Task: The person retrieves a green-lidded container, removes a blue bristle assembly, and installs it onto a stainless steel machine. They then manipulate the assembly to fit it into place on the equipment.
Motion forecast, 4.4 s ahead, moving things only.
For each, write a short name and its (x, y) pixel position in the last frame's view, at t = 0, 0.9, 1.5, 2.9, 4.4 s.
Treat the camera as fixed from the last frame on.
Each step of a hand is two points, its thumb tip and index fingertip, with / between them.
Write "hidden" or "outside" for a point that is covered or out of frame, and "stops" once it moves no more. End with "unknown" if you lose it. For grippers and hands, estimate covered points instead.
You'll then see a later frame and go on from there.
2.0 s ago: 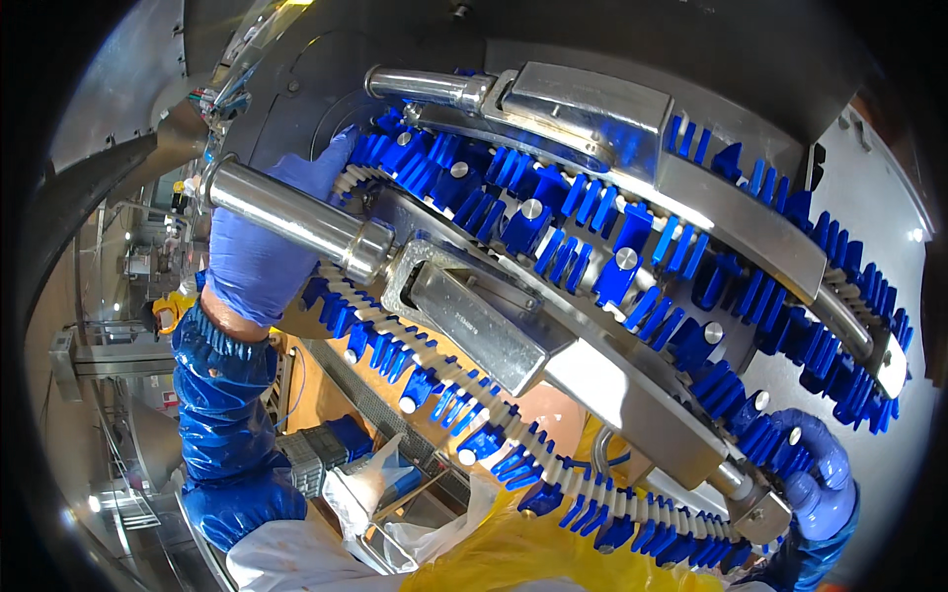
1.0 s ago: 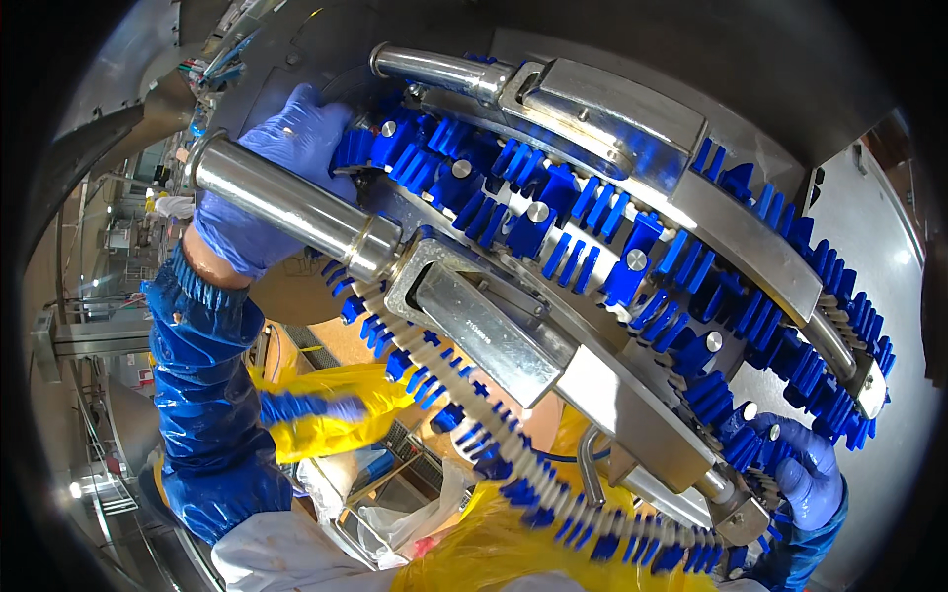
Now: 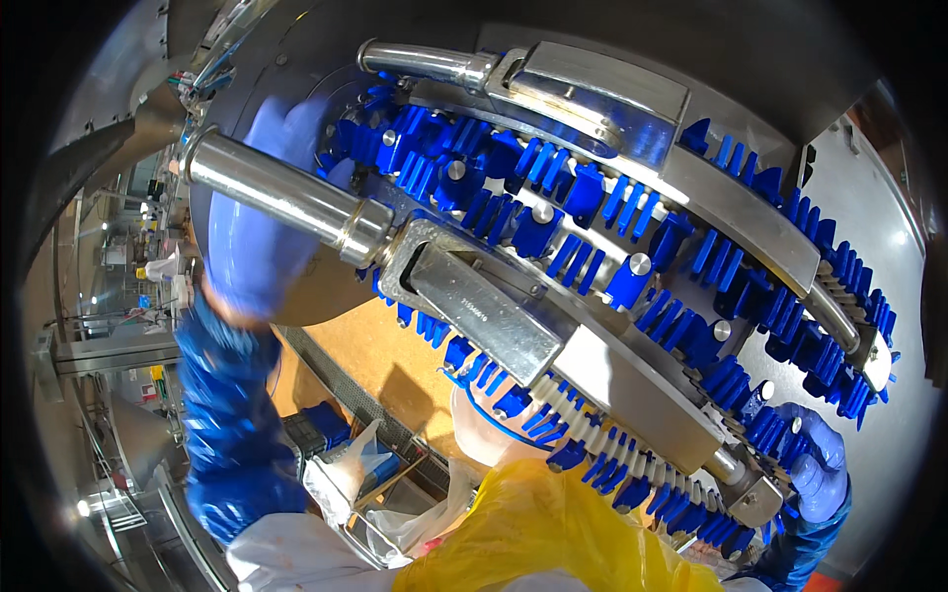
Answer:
blue bristle chain belt: (578, 263) (588, 274) (584, 254) (578, 240) (541, 395)
left hand: (331, 175)/(331, 105) (364, 123)/(360, 102) (338, 110)/(337, 85) (325, 162)/(341, 127) (351, 196)/(328, 153)
right hand: (802, 469)/(779, 422) (810, 464)/(790, 422) (812, 468)/(784, 415) (802, 455)/(805, 393) (829, 430)/(832, 379)

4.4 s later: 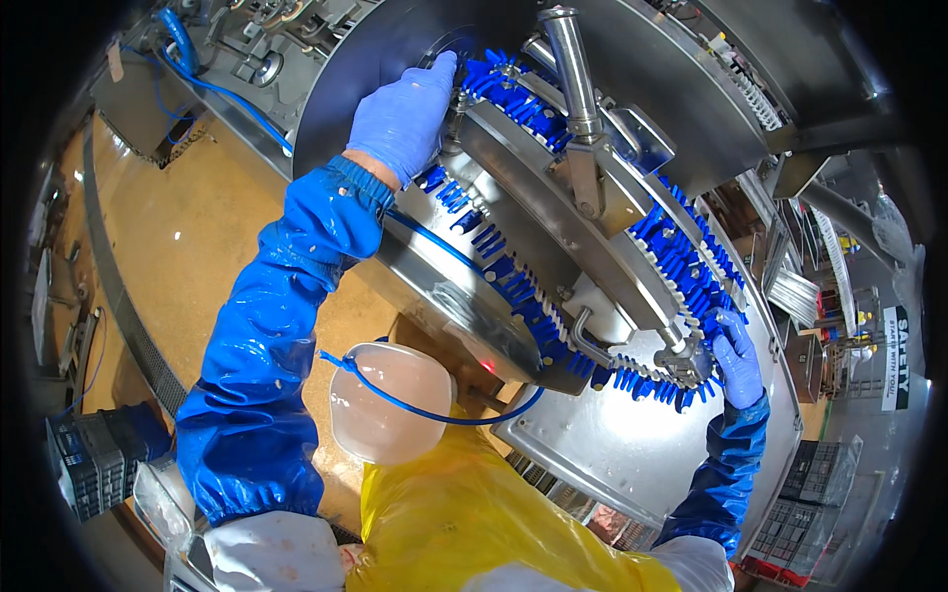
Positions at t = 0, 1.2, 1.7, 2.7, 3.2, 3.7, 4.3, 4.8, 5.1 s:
blue bristle chain belt: (533, 308) (532, 295) (536, 298) (532, 317) (528, 328) (530, 336) (529, 337) (472, 251) (526, 317)
left hand: (429, 109)/(441, 69) (441, 113)/(444, 77) (453, 107)/(454, 61) (456, 135)/(415, 110) (465, 131)/(436, 88) (462, 127)/(447, 79) (455, 131)/(453, 73) (579, 350)/(594, 305) (626, 422)/(634, 378)
right hand: (718, 336)/(710, 315) (714, 353)/(695, 341) (709, 344)/(685, 341) (714, 367)/(691, 355) (717, 356)/(697, 337) (713, 355)/(689, 342) (718, 354)/(696, 338) (722, 352)/(683, 350) (717, 349)/(696, 356)

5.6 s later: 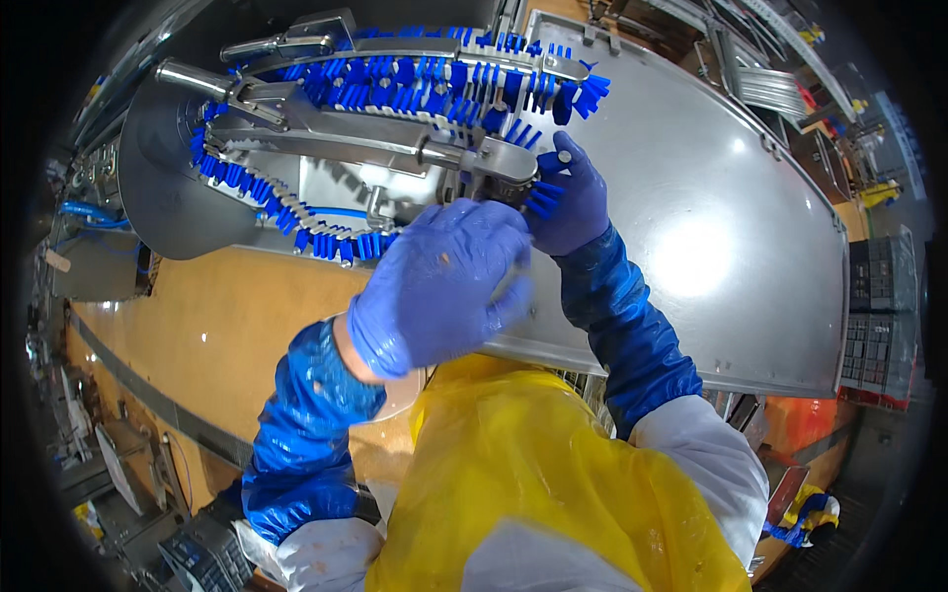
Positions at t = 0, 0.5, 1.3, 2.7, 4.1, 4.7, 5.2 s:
blue bristle chain belt: (348, 244) (311, 226) (344, 192) (367, 171) (381, 168) (369, 160) (381, 177)
left hand: (507, 272)/(499, 232) (468, 234)/(477, 206) (465, 223)/(485, 179) (153, 131)/(123, 117) (252, 86)/(252, 73) (216, 118)/(207, 108) (215, 137)/(205, 149)
right hand: (566, 142)/(511, 140) (512, 191)/(528, 134) (541, 158)/(512, 145) (530, 205)/(530, 171) (551, 234)/(541, 191) (533, 204)/(542, 156) (545, 192)/(540, 162)

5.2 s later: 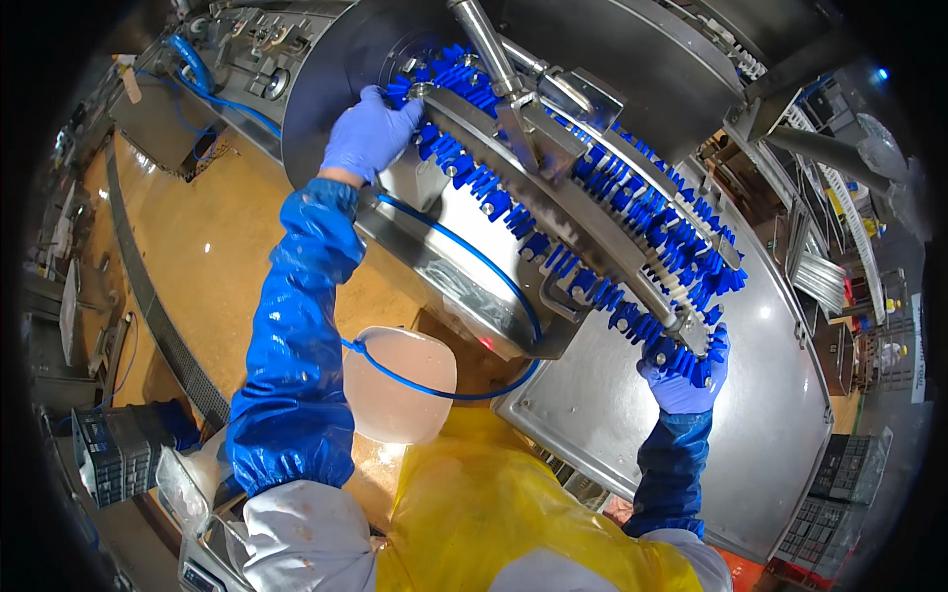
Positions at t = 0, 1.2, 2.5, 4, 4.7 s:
blue bristle chain belt: (541, 249) (526, 248) (533, 255) (548, 212) (548, 212)
steel tension lever handle: (507, 86) (507, 86) (427, 84) (488, 101) (488, 101)
left hand: (411, 102)/(385, 103) (460, 164)/(472, 158) (465, 45)/(473, 30) (585, 360)/(578, 335) (319, 115)/(300, 108)
right hand: (676, 342)/(673, 311) (708, 321)/(672, 305) (699, 323)/(670, 307) (745, 335)/(695, 344) (678, 175)/(666, 175)

